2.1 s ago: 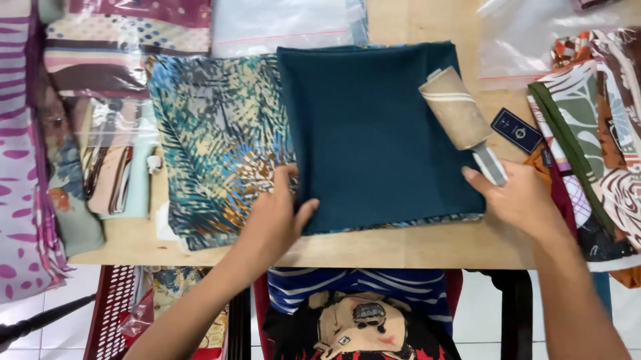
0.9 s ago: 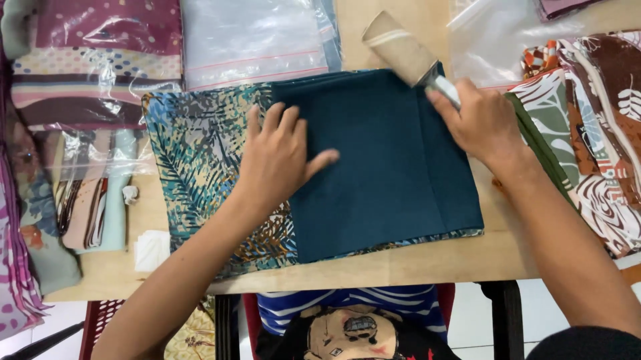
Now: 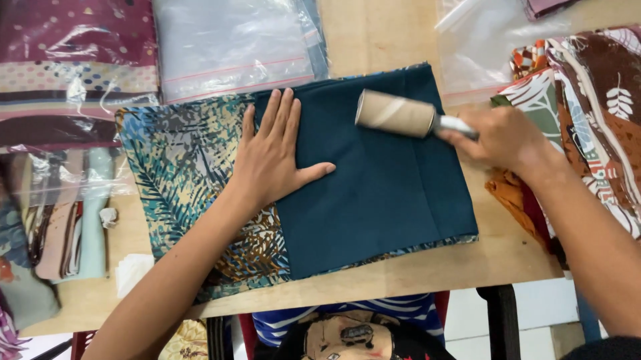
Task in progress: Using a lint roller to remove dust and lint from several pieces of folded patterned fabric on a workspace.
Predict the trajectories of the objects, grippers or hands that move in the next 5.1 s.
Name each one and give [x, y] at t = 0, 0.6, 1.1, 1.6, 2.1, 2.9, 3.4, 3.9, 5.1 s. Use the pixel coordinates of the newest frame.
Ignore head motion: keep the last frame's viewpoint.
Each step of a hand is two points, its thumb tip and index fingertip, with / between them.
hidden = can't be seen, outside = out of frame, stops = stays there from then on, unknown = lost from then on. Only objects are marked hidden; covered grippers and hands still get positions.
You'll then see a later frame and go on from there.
lint roller: [410, 117] [404, 113] [420, 85] [417, 146] [412, 118] [420, 63] [417, 145] [420, 116] [460, 212]
left hand: [332, 168]/[299, 98] [372, 161]/[339, 99] [374, 174]/[338, 103] [332, 136]/[336, 96] [358, 107]/[363, 74] [351, 103]/[356, 70] [352, 103]/[356, 70] [352, 102]/[356, 69] [376, 139]/[390, 103]
right hand: [445, 134]/[468, 132] [436, 135]/[465, 131] [453, 114]/[467, 102] [458, 146]/[482, 144] [460, 118]/[474, 123] [460, 102]/[478, 100] [464, 149]/[481, 147] [472, 138]/[484, 135] [513, 209]/[510, 208]

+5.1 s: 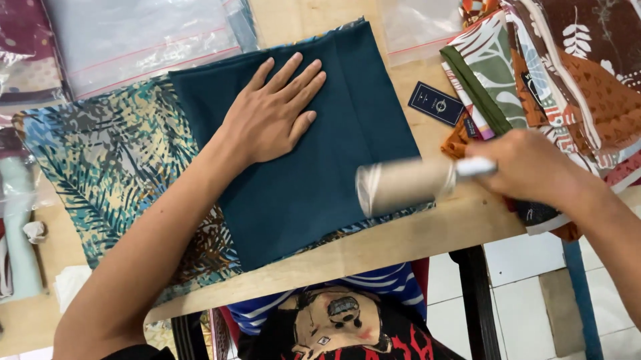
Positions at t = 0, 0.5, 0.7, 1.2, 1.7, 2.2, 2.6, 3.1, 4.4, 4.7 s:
lint roller: [422, 181] [427, 218] [420, 144] [374, 123] [375, 118] [356, 102] [300, 151] [295, 143] [359, 67] [379, 3]
left hand: [314, 114]/[325, 73] [316, 114]/[327, 72] [318, 131]/[326, 86] [322, 239]/[329, 221] [325, 275]/[338, 252] [257, 219]/[264, 210] [213, 137]/[216, 108] [214, 140]/[212, 105] [267, 170]/[239, 109] [266, 170]/[240, 107]
right hand: [473, 172]/[471, 171] [496, 200]/[486, 202] [457, 169]/[478, 173] [425, 150]/[443, 150] [421, 150]/[432, 140] [406, 134]/[422, 136] [340, 169]/[370, 146] [336, 155]/[371, 137] [398, 82]/[434, 74] [414, 35]/[455, 58]

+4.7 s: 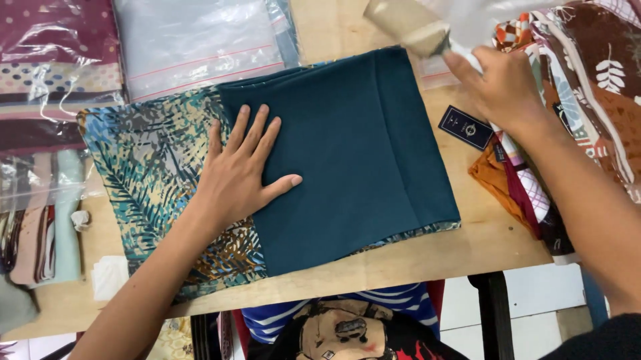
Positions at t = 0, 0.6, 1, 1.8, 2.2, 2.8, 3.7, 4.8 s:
lint roller: [418, 30] [430, 86] [440, 128] [432, 133] [432, 134] [435, 135] stops
left hand: [298, 178]/[279, 118] [326, 194]/[303, 134] [406, 279]/[421, 223] [326, 214]/[342, 173] [329, 171]/[334, 116] [354, 184]/[371, 134] [363, 97]/[370, 49] [394, 104]/[409, 59]
right hand: [450, 61]/[488, 85] [466, 120]/[492, 133] [456, 180]/[482, 196] [433, 186]/[474, 196] [435, 186]/[474, 195] [437, 186]/[473, 195] [437, 188]/[472, 197] [436, 187]/[472, 201]

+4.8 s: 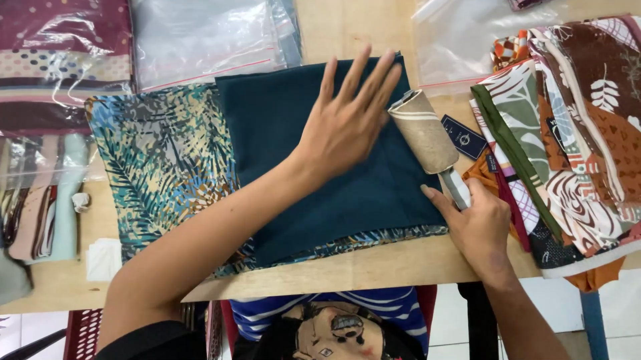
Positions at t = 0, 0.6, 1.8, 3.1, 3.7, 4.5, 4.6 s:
lint roller: [430, 145] [428, 145] [426, 145] [430, 71] [425, 47] [410, 59] [408, 80]
left hand: [387, 110]/[402, 66] [351, 182]/[361, 132] [314, 161]/[300, 143] [343, 204]/[344, 152] [353, 110]/[324, 50] [365, 153]/[337, 71] [365, 156]/[334, 67]
right hand: [426, 193]/[462, 208] [427, 193]/[463, 207] [427, 192]/[461, 208] [444, 109]/[456, 130] [397, 123]/[432, 127] [431, 101]/[434, 126] [437, 110]/[453, 137]

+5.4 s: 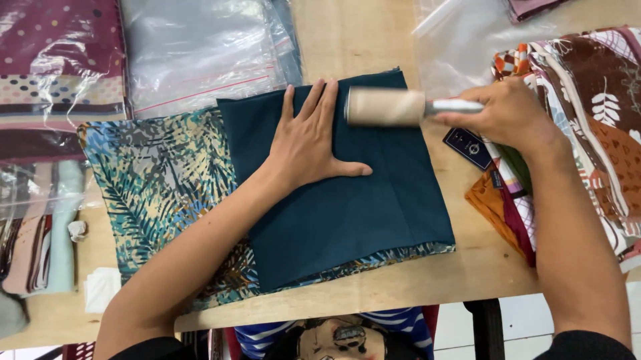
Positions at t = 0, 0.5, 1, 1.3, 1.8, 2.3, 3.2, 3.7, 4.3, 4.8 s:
lint roller: [402, 107] [408, 100] [397, 41] [386, 49] [391, 44] [390, 46] [422, 160] [429, 157] [433, 164] [505, 158]
left hand: [369, 174]/[333, 82] [369, 173]/[334, 84] [371, 161]/[345, 86] [352, 136]/[361, 119] [364, 101]/[350, 73] [375, 88]/[353, 71] [402, 273]/[392, 205] [390, 298]/[392, 233] [362, 283]/[367, 227] [405, 286]/[420, 239]
right hand: [446, 121]/[452, 104] [453, 110]/[465, 110] [405, 111]/[434, 109] [402, 102]/[432, 113] [404, 95]/[439, 108] [408, 90]/[439, 108] [469, 190]/[484, 197] [473, 195]/[478, 201] [433, 228]/[465, 232] [464, 225]/[482, 234]

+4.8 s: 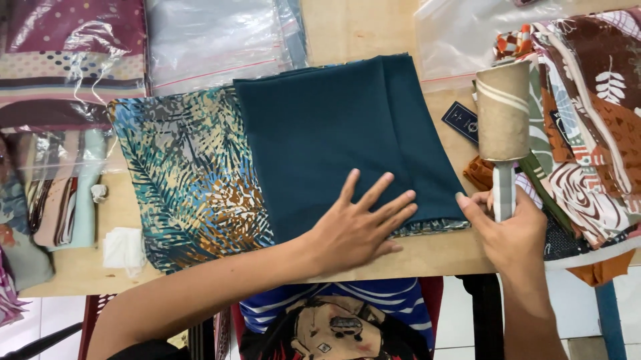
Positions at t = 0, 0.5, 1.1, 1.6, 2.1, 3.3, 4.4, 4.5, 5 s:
lint roller: [504, 130] [492, 145] [539, 150] outside [564, 198] [266, 157] [349, 119] [344, 175] [338, 135]
teal fabric with leaf pattern: [282, 162] [289, 168] [305, 168] [373, 162] [321, 178] [266, 177] [271, 173] [269, 172] [265, 172]
left hand: [404, 252]/[419, 208] [408, 99]/[440, 75] [428, 69]/[442, 63] [484, 35]/[487, 32] unknown
right hand: [463, 196]/[480, 205] [450, 209]/[469, 214] [477, 214]/[500, 226] [541, 220]/[568, 225] [419, 269]/[455, 272] [288, 226]/[293, 226] [389, 164]/[392, 151] [392, 192]/[390, 172] [380, 161]/[387, 152]

